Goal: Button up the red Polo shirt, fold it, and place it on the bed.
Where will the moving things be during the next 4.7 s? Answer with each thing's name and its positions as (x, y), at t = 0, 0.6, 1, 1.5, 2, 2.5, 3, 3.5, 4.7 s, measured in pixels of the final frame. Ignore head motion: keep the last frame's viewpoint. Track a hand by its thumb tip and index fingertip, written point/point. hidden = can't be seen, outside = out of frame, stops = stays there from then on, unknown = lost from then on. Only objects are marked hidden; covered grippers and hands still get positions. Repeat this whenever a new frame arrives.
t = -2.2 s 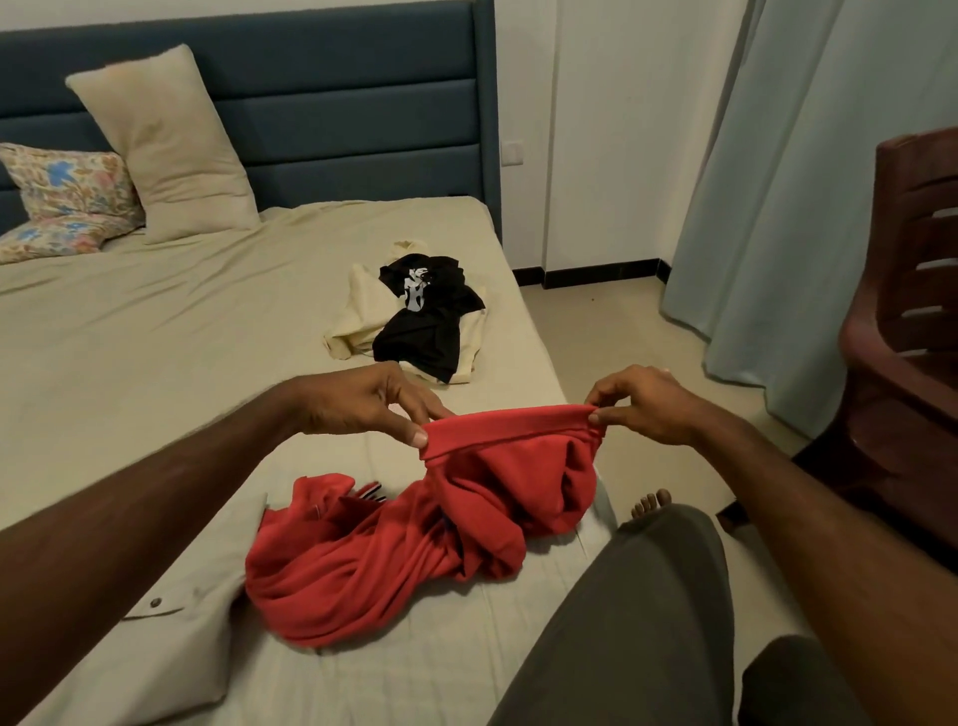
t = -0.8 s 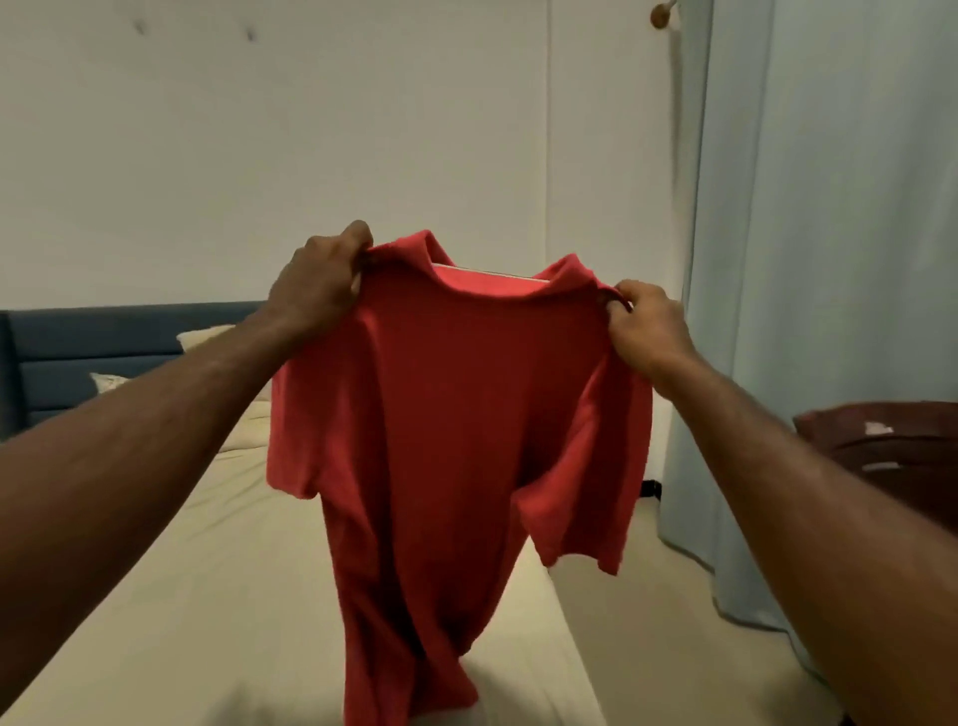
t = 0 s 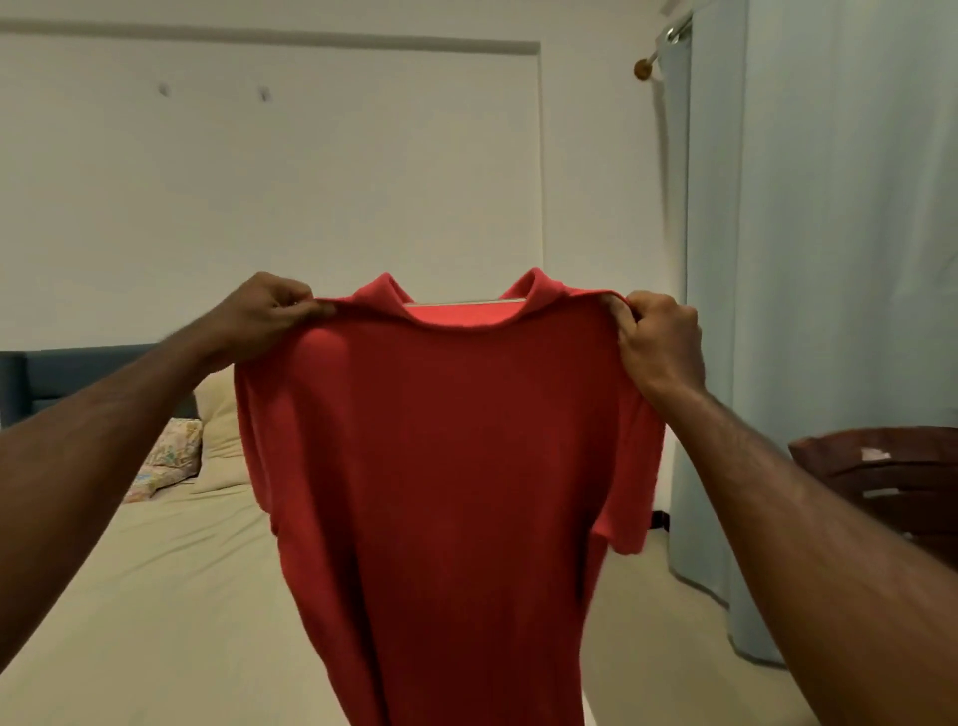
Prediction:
red polo shirt: (457, 494) (429, 559) (421, 506) outside (428, 705) outside outside outside outside
left hand: (345, 301)/(304, 327) (257, 341)/(280, 362) (225, 269)/(244, 292) (329, 646)/(324, 669) (337, 555)/(340, 564) (336, 630)/(307, 650) (309, 617)/(285, 623) (259, 618)/(252, 633) outside
right hand: (610, 288)/(626, 331) (593, 312)/(586, 354) (560, 243)/(549, 275) (544, 648)/(558, 666) (499, 551)/(508, 561) (496, 605)/(526, 616) (532, 590)/(547, 589) (551, 632)/(560, 670) outside

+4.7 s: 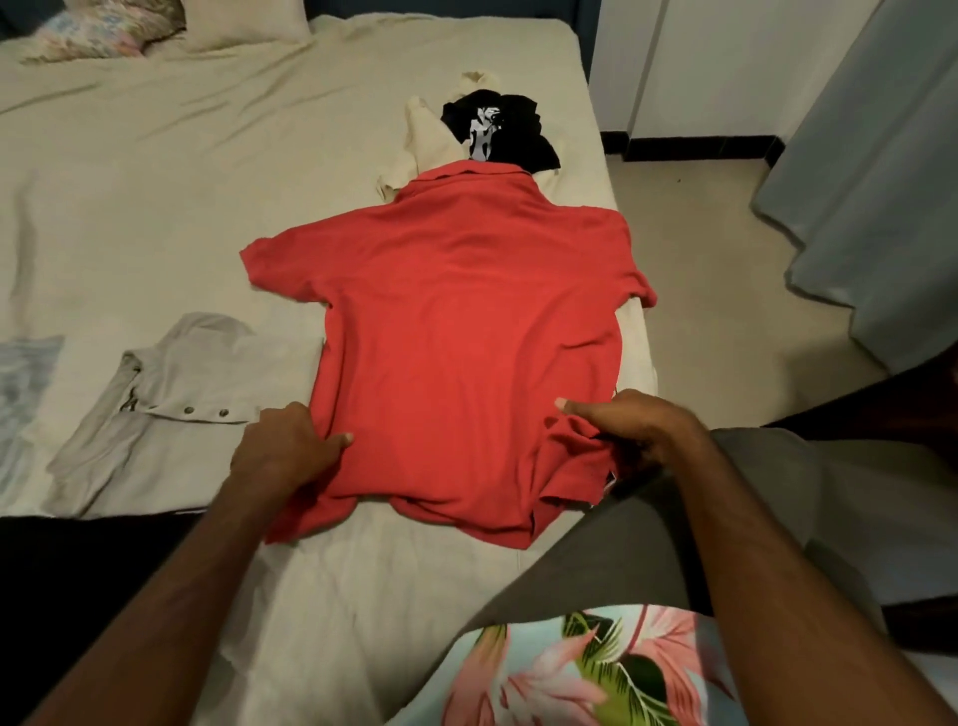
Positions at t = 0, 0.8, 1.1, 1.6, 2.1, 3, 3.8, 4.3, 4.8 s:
red polo shirt: (464, 347) (478, 328) (465, 325) (460, 364) (455, 380) (450, 314) (444, 326) (487, 363) (487, 389)
left hand: (349, 435)/(296, 436) (341, 462)/(324, 455) (285, 427)/(305, 425) (290, 511)/(293, 493) (321, 443)/(273, 458) (318, 373)/(308, 374) (350, 343)/(350, 326) (452, 375)/(448, 353) (376, 515)/(374, 479)
right hand: (550, 403)/(588, 420) (572, 429)/(575, 429) (585, 400)/(580, 410) (641, 478)/(662, 476) (540, 442)/(560, 401) (284, 289)/(273, 269) (358, 230)/(338, 185) (461, 291)/(467, 260) (441, 359)/(445, 371)

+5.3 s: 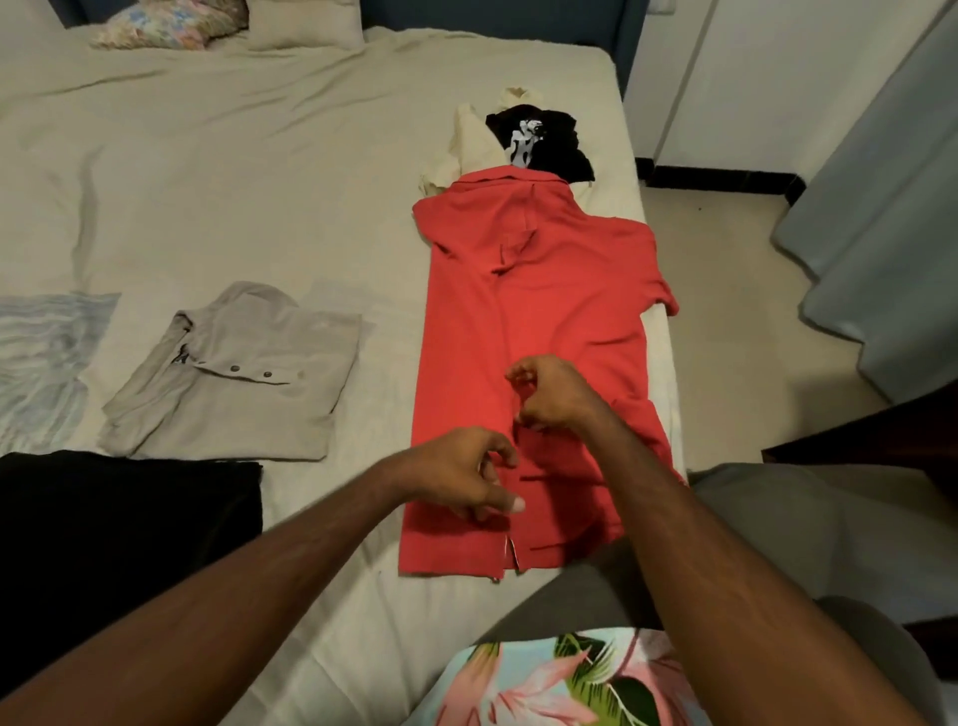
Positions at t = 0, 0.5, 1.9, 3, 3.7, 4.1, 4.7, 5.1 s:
red polo shirt: (524, 359) (530, 355) (512, 328) (509, 364) (502, 376) (503, 378) (502, 316) (501, 314)
left hand: (518, 506)/(511, 470) (638, 374)/(615, 376) (581, 350)/(588, 344) (568, 358)/(575, 374) (506, 467)/(488, 443) (393, 499)/(430, 493) (424, 387)/(416, 407) (427, 363)/(419, 392)
right hand: (527, 418)/(511, 382) (663, 329)/(655, 331) (504, 224)/(506, 188) (586, 485)/(566, 444) (590, 480)/(571, 482) (587, 498)/(549, 475) (575, 399)/(587, 420) (565, 351)/(574, 366)

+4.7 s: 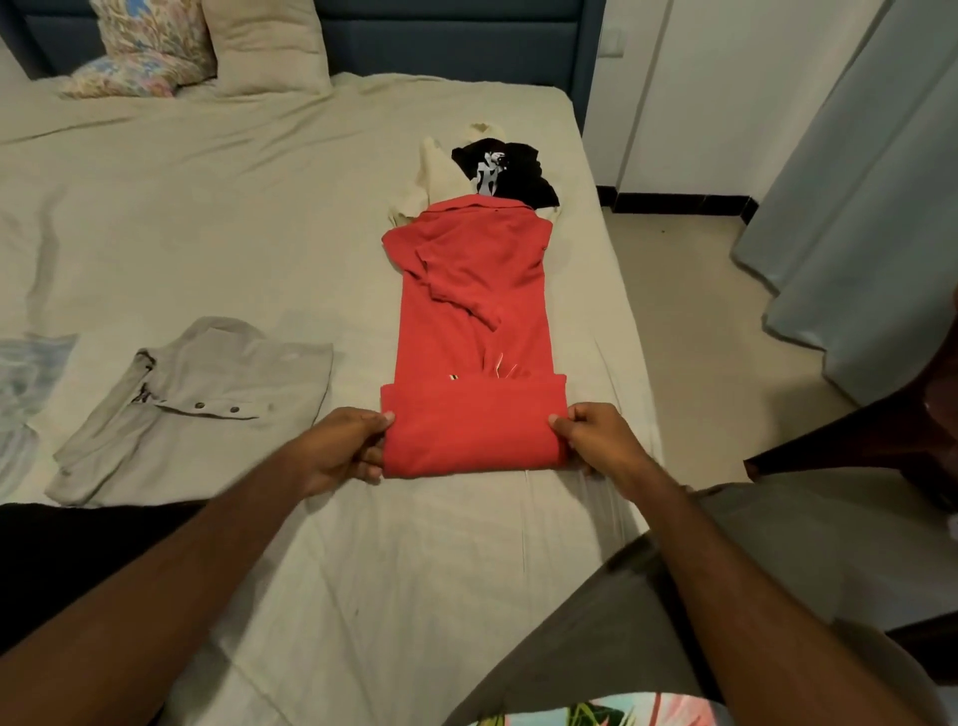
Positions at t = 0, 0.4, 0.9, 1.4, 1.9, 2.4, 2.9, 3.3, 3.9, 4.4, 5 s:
red polo shirt: (473, 337) (472, 335) (474, 330) (476, 335) (475, 335) (474, 331) (477, 331) (475, 328) (471, 384) (469, 376) (473, 347)
left hand: (398, 413)/(390, 434) (400, 389)/(393, 419) (398, 374)/(396, 388) (394, 379)/(393, 393) (441, 385)/(430, 375) (458, 361)/(450, 362) (421, 478)/(425, 413) (414, 439)/(433, 409) (387, 357)/(403, 384) (398, 340)/(391, 365) (421, 259)/(409, 269)
right hand: (552, 416)/(565, 436) (539, 368)/(549, 383) (556, 370)/(554, 384) (552, 367)/(555, 385) (527, 370)/(534, 365) (508, 370)/(516, 365) (536, 479)/(526, 406) (549, 440)/(526, 408) (563, 388)/(565, 410) (537, 353)/(542, 374) (533, 268)/(547, 282)

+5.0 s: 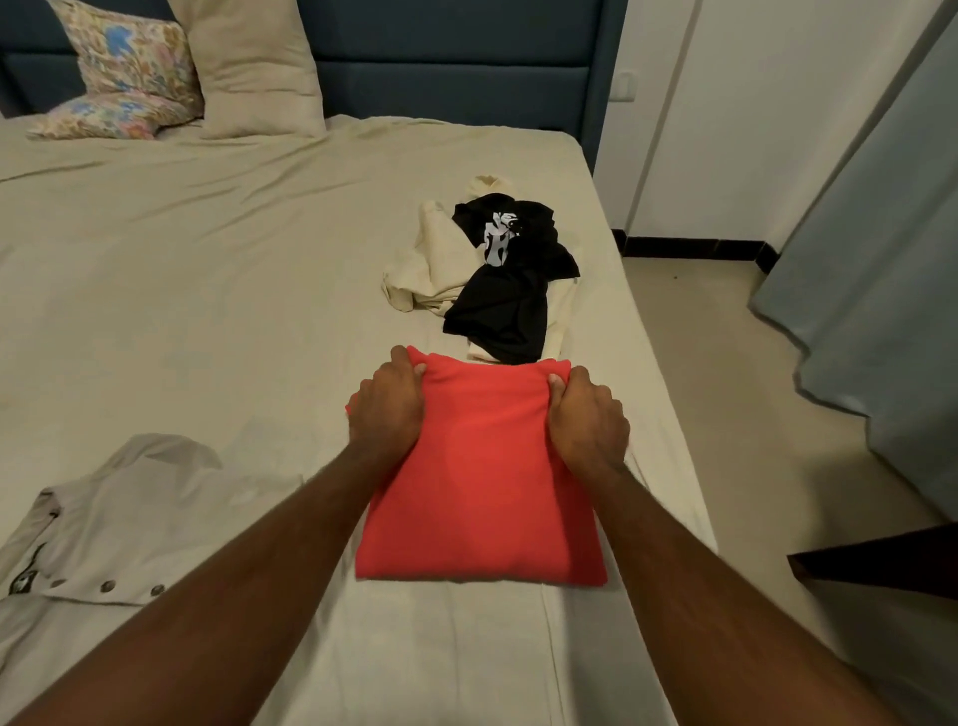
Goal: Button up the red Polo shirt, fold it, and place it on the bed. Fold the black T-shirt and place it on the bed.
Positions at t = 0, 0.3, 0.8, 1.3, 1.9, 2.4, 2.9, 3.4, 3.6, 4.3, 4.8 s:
red polo shirt: (482, 472) (480, 479) (481, 461) (487, 401) (463, 509) (449, 527) (346, 514) (171, 575) (182, 578) (105, 577) (105, 577)
left hand: (417, 360)/(402, 368) (416, 376)/(394, 383) (430, 388)/(436, 366) (412, 387)/(425, 362) (377, 514)/(383, 556) (332, 506)/(347, 508) (228, 490)/(237, 462) outside outside (429, 387)/(423, 399) (469, 359)/(464, 373)
right hand: (558, 372)/(574, 385) (552, 386)/(579, 397) (571, 384)/(569, 386) (560, 488)/(564, 474) (538, 504)/(538, 496) (544, 545)/(561, 550) (411, 504)/(416, 483) (172, 604)/(234, 565) (239, 539)/(271, 549) (507, 379)/(510, 389) (502, 351)/(501, 354)

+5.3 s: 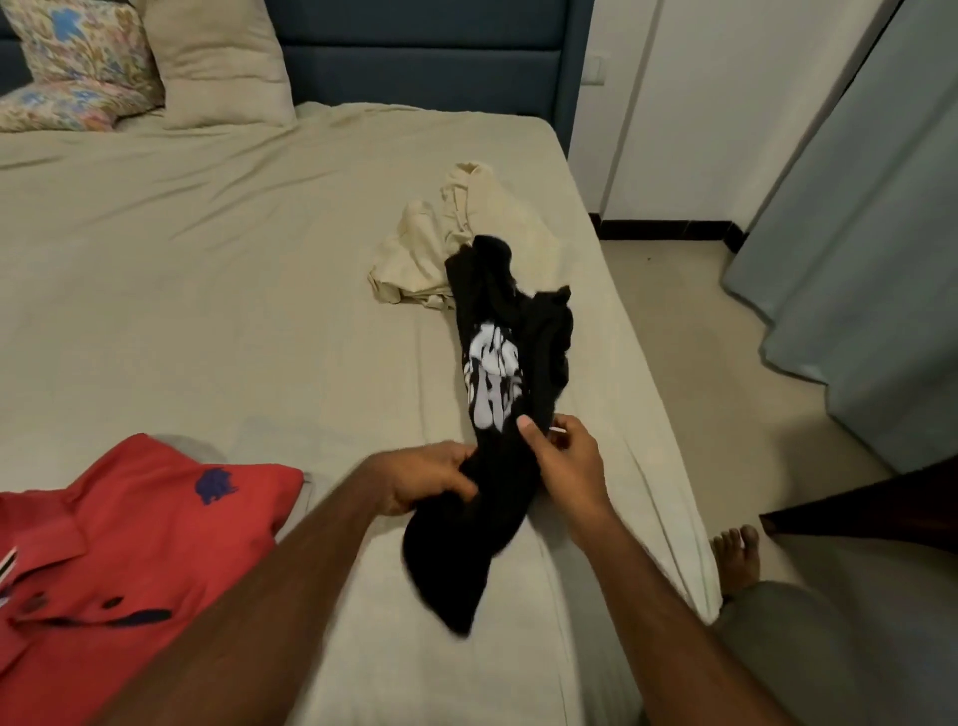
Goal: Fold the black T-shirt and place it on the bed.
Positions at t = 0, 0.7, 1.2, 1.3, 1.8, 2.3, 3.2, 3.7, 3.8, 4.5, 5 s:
black T-shirt with white print: (494, 419) (515, 617) (513, 628) (514, 634) (517, 638) (524, 670) (542, 397) (554, 272) (559, 249) (620, 247) (618, 275)
left hand: (476, 509)/(499, 494) (539, 607)/(516, 541) (520, 551)/(502, 545) (602, 568)/(562, 593) (515, 524)/(540, 546) (599, 599)/(596, 585) (426, 184)/(403, 165) outside outside unknown
right hand: (517, 425)/(530, 429) (561, 543)/(597, 515) (617, 557)/(635, 515) (598, 556)/(612, 519) (584, 571)/(578, 557) (580, 591)/(564, 556) (771, 272)/(869, 294) outside outside unknown

